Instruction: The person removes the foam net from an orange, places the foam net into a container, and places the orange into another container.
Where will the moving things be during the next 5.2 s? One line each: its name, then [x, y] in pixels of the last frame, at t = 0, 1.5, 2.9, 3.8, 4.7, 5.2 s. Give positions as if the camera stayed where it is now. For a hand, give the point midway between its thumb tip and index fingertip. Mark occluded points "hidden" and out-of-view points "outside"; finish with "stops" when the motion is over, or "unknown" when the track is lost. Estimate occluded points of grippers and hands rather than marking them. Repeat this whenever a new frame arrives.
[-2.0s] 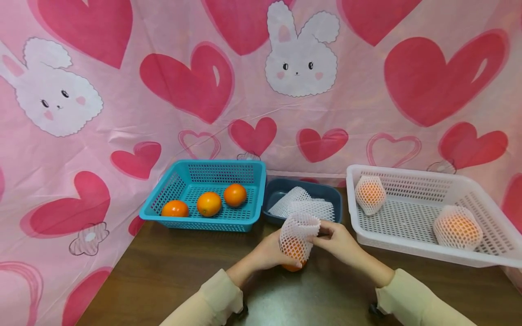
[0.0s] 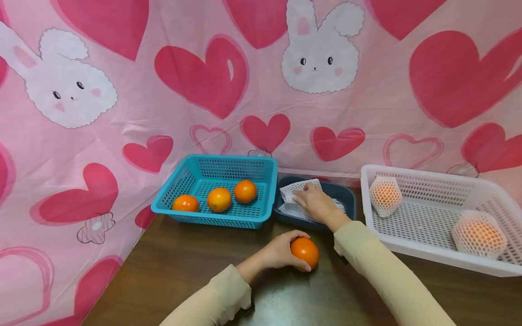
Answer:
orange: [304, 253] [304, 248] [254, 203] [244, 201] [247, 207] [247, 208]
left hand: [311, 254] [311, 246] [256, 196] [247, 195] [249, 204] [249, 207]
right hand: [294, 199] [299, 198] [282, 192] [272, 193] stops

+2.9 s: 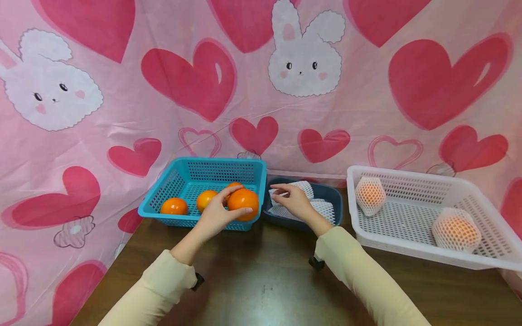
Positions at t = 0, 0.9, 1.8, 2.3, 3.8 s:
left hand: [245, 198] [236, 197] [239, 206] [239, 208] [237, 198]
right hand: [271, 193] [261, 194] [261, 195] [262, 195] [263, 200]

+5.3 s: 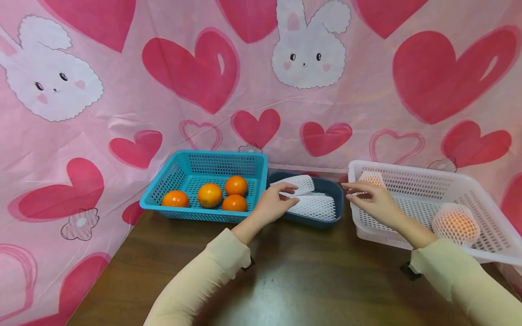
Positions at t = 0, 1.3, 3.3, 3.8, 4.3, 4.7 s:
orange: [458, 225] [458, 225] hidden hidden [435, 215] [426, 209]
white foam net: [455, 225] [455, 225] hidden hidden [432, 216] [422, 211]
left hand: [299, 194] [357, 206] [359, 208] stops
right hand: [347, 193] [440, 202] unknown

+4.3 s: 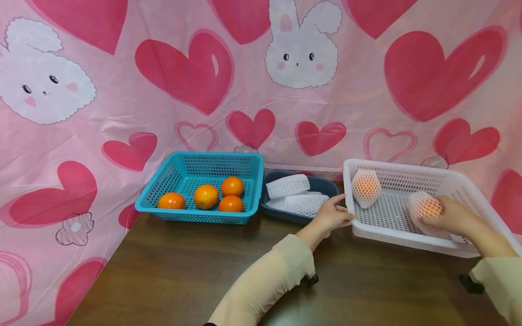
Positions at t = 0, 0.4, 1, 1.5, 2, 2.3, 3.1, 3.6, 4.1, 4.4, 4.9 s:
orange: [428, 211] [420, 205] [400, 200] [381, 201] [360, 199] [346, 203] [317, 228] [307, 235] [304, 239] [304, 242] [299, 244]
white foam net: [425, 212] [415, 207] [395, 201] [376, 202] [355, 199] [341, 204] [315, 229] [304, 234] [302, 239] [303, 241] [298, 241]
left hand: [354, 207] [353, 208] [352, 211] [345, 212] [339, 218] [325, 216] [304, 220] [301, 226] [300, 233] [302, 236] [297, 233]
right hand: [434, 210] [423, 205] [399, 203] [378, 203] [357, 200] [342, 204] [313, 225] [304, 233] [306, 235] [305, 235] [300, 239]

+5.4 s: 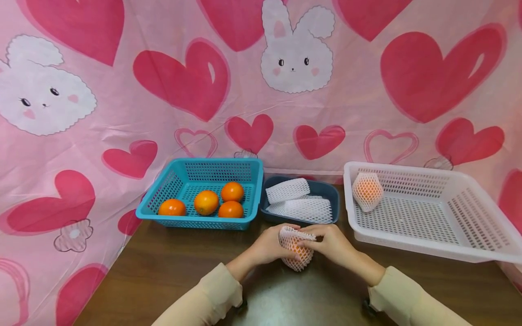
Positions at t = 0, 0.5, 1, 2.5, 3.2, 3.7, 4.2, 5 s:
orange: [298, 251] [293, 251] [288, 248] [288, 254] [285, 250] stops
white foam net: [296, 247] [293, 248] [288, 242] [290, 228] [303, 199] [305, 194] [298, 201] [297, 206]
left hand: [301, 244] [294, 245] [288, 236] [293, 251] stops
right hand: [299, 241] [300, 245] [293, 248] [298, 234] [316, 205] [316, 195] [305, 204] [299, 209]

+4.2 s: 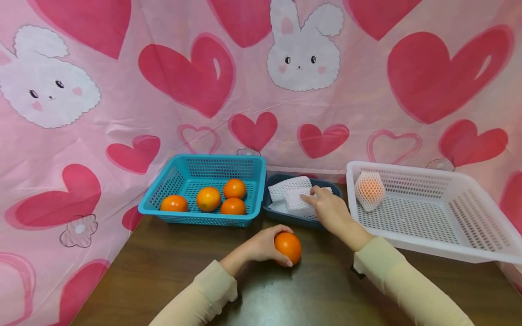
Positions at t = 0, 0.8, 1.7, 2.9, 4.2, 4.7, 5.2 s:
orange: [287, 248] [288, 248] [288, 246] [269, 220] [205, 188] [193, 178] [191, 178]
left hand: [293, 250] [293, 248] [294, 248] [274, 214] [204, 179] [190, 171] [189, 172]
right hand: [308, 203] [302, 207] [310, 206] [292, 193] [261, 200] stops

